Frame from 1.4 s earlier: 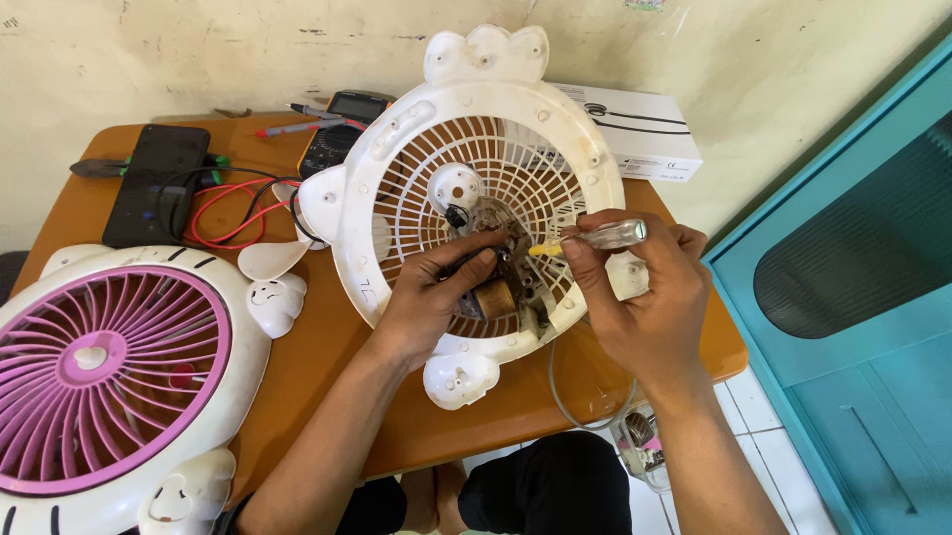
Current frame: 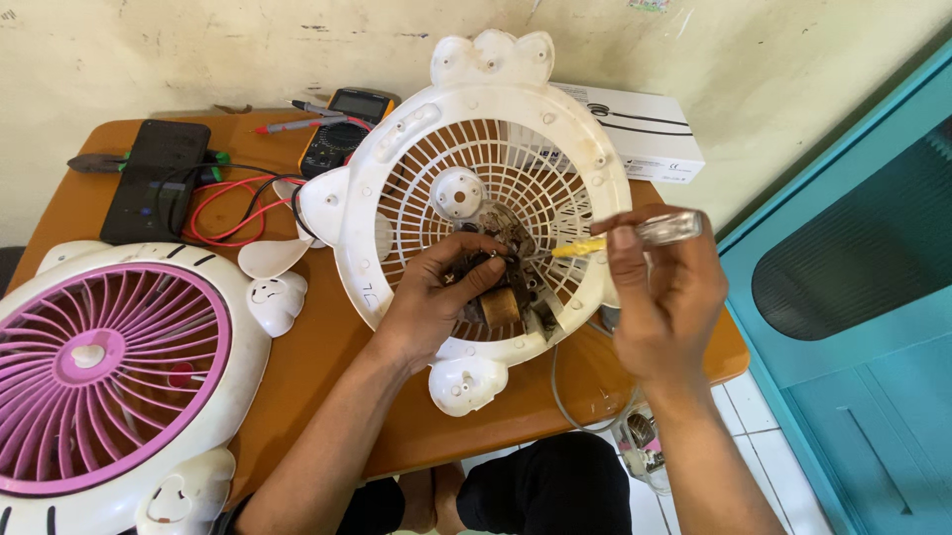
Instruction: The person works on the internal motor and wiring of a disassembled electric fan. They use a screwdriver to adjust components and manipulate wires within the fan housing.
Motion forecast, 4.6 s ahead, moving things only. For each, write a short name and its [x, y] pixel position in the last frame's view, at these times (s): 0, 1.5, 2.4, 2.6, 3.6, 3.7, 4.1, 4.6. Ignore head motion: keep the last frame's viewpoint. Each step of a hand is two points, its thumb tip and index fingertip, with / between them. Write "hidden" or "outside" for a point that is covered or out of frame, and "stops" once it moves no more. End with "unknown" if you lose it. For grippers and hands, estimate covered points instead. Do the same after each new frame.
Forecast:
clear and yellow tester screwdriver: [613, 241] [515, 220] [512, 239] [515, 235] [501, 248] [500, 246] [594, 196] [582, 268]
fan motor with copper coil: [491, 291] [471, 266] [459, 255] [460, 257] [459, 261] [460, 263] [476, 266] [472, 265]
left hand: [499, 266]/[507, 256] [495, 268]/[483, 228] [490, 267]/[469, 222] [490, 267]/[468, 224] [491, 265]/[478, 220] [495, 271]/[480, 225] [486, 261]/[472, 218] [487, 260]/[466, 220]
right hand: [617, 232]/[623, 223] [496, 236]/[540, 257] [502, 257]/[519, 251] [508, 248]/[527, 261] [525, 264]/[509, 239] [519, 264]/[507, 234] [536, 213]/[543, 187] [575, 281]/[596, 262]

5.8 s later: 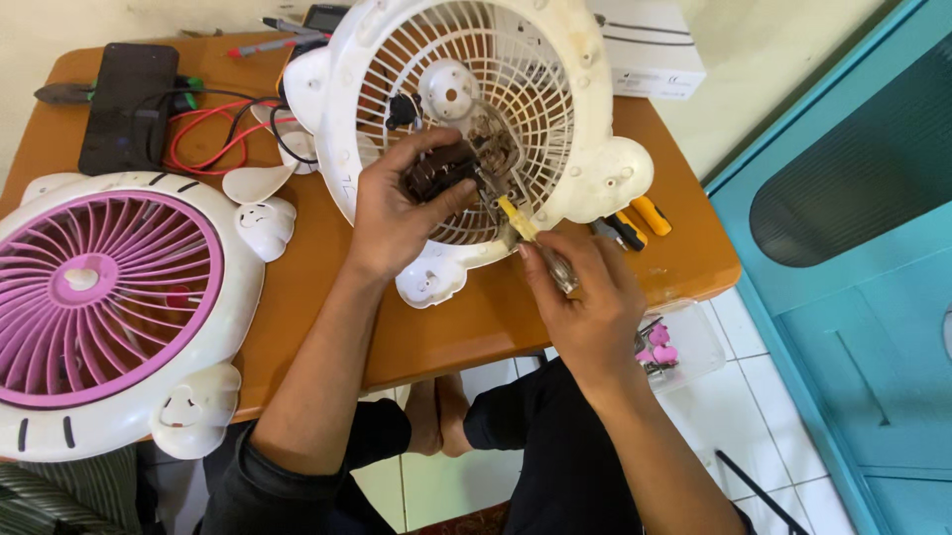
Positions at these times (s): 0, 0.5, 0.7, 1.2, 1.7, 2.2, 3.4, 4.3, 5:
clear and yellow tester screwdriver: [533, 238] [513, 208] [520, 204] [523, 202] [543, 204] [553, 207] [538, 222] stops
fan motor with copper coil: [442, 171] [432, 167] [434, 170] [434, 171] [438, 181] [443, 178] [459, 189] [450, 186] [451, 182]
white fan housing with grille: [464, 119] [447, 107] [448, 108] [447, 118] [442, 109] [443, 109] [444, 105] stops
left hand: [470, 189]/[456, 138] [464, 180]/[442, 132] [466, 183]/[444, 133] [466, 181]/[443, 129] [471, 191]/[450, 137] [476, 188]/[450, 136] [485, 202]/[471, 155] [477, 198]/[460, 151] [479, 204]/[467, 157]
right hand: [526, 245]/[544, 235] [516, 236]/[531, 209] [526, 225]/[538, 207] [535, 222]/[544, 208] [554, 220]/[567, 192] [562, 222]/[573, 202] [541, 243]/[552, 237] [535, 249]/[551, 233] [534, 236]/[549, 229]

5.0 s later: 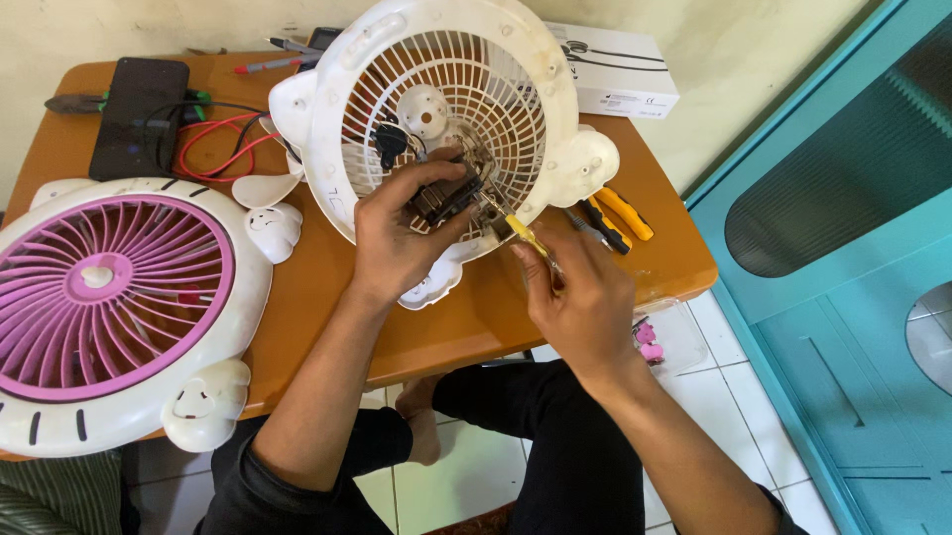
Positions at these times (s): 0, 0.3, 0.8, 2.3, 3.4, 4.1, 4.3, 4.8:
clear and yellow tester screwdriver: [525, 235] [525, 241] [510, 235] [507, 237] [513, 252] [518, 253] [518, 242] [512, 249]
right hand: [522, 243]/[536, 237] [531, 235]/[513, 258] [509, 254]/[524, 244] [514, 244]/[523, 252] [515, 258]/[526, 254] [516, 260]/[528, 256] [516, 255]/[530, 249] [506, 254]/[523, 253]

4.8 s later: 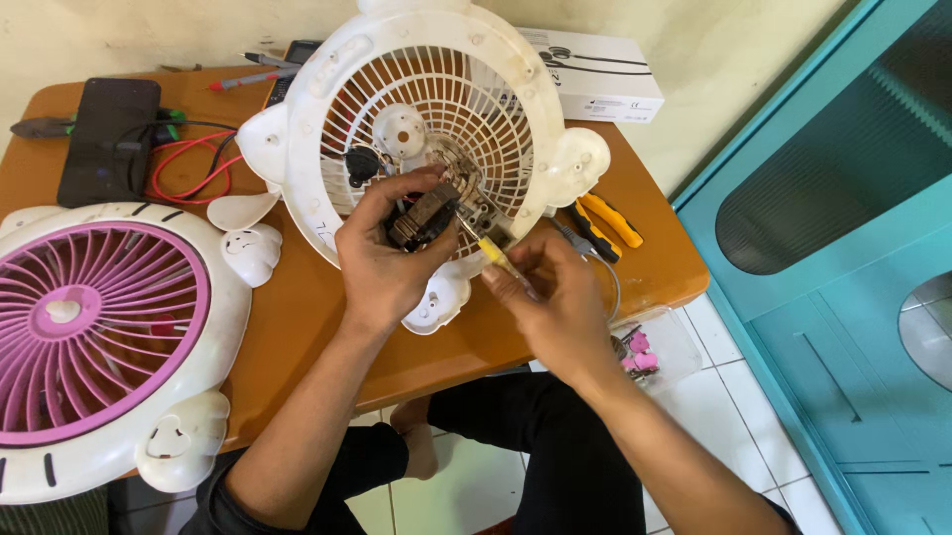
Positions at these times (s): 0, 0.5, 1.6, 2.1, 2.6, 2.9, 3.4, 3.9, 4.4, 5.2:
clear and yellow tester screwdriver: [500, 260] [500, 267] [512, 258] [496, 253] [518, 270] [525, 277] [513, 265] [503, 280] [512, 275] [508, 284]
fan motor with copper coil: [422, 217] [429, 226] [430, 214] [429, 223] [442, 220] [463, 239] [434, 225] [429, 211] [440, 234] [453, 225]
white fan housing with grille: [422, 143] [423, 148] [424, 139] [427, 143] [409, 137] [400, 135] [416, 145] [416, 145] [419, 154] [410, 156]
left hand: [455, 225]/[433, 181] [460, 234]/[441, 184] [462, 227]/[435, 177] [459, 233]/[445, 195] [475, 258]/[478, 244] [490, 274]/[501, 257] [472, 238]/[462, 218] [427, 197]/[397, 153] [422, 199]/[424, 183] [449, 232]/[437, 178]
right hand: [494, 265]/[511, 263] [515, 254]/[507, 267] [498, 270]/[520, 256] [504, 265]/[501, 274] [524, 283]/[517, 286] [527, 288]/[524, 284] [514, 282]/[519, 274] [499, 288]/[510, 270] [492, 285]/[515, 268] [489, 285]/[502, 279]

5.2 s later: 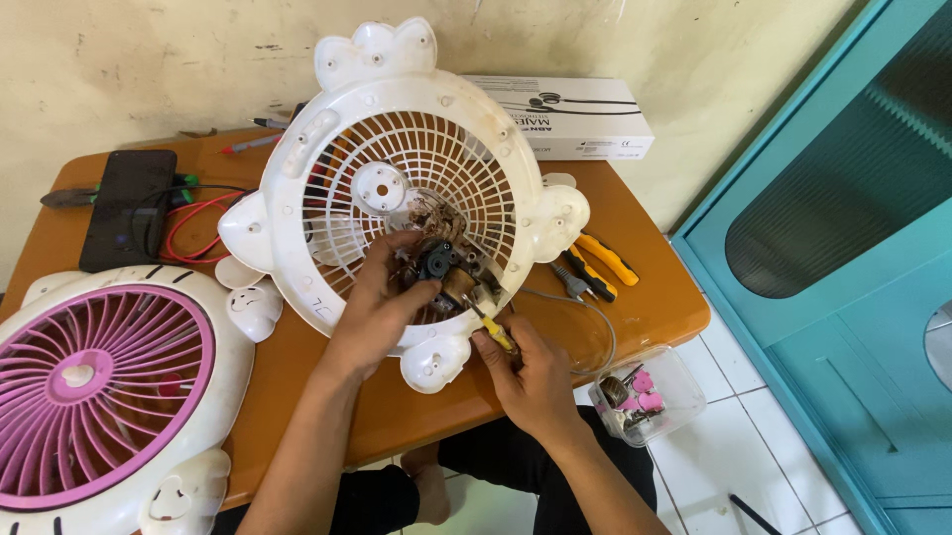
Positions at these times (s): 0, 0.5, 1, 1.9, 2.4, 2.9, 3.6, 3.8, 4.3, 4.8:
clear and yellow tester screwdriver: [497, 333] [496, 329] [500, 346] [712, 400] [696, 395] [700, 401] [724, 393] [722, 396] [728, 386] [721, 384]
fan motor with copper coil: [445, 272] [422, 278] [429, 284] [449, 263] stops
white fan housing with grille: [402, 207] [394, 205] [400, 210] [441, 222] stops
left hand: [435, 284]/[423, 232] [419, 283]/[402, 239] [431, 317]/[420, 281] [642, 413]/[649, 396] [632, 407]/[634, 388] [636, 408]/[630, 391] [663, 415]/[662, 369] [664, 413]/[659, 378] [641, 392]/[637, 381] [641, 403]/[634, 394]
right hand: [477, 335]/[492, 328] [481, 334]/[491, 331] [494, 353]/[505, 343] [710, 410]/[736, 385] [711, 398]/[718, 380] [716, 400]/[715, 388] [784, 396]/[757, 381] [781, 395]/[753, 380] [798, 390]/[765, 374] [784, 390]/[755, 376]

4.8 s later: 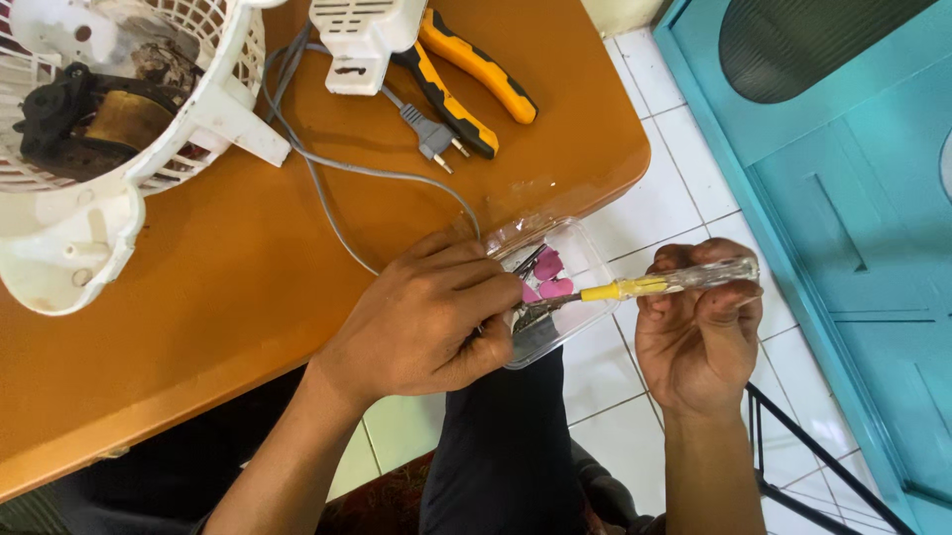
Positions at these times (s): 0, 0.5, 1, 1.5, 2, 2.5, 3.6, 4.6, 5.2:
clear and yellow tester screwdriver: [646, 285] [643, 280] [639, 285] [546, 162] outside outside outside outside outside
fan motor with copper coil: [101, 122] [101, 122] [101, 122] [101, 122] [54, 135] [60, 127] [76, 136] [116, 151] [116, 137]
white fan housing with grille: [86, 62] [86, 62] [86, 62] [86, 62] [86, 62] outside outside outside outside
left hand: [503, 331]/[495, 318] [507, 327]/[508, 308] [506, 310]/[509, 296] [278, 220]/[283, 179] outside outside outside [23, 172]/outside outside
right hand: [736, 295]/[698, 272] [730, 287]/[696, 267] [721, 301]/[698, 281] [659, 161]/[670, 122] outside outside outside outside outside

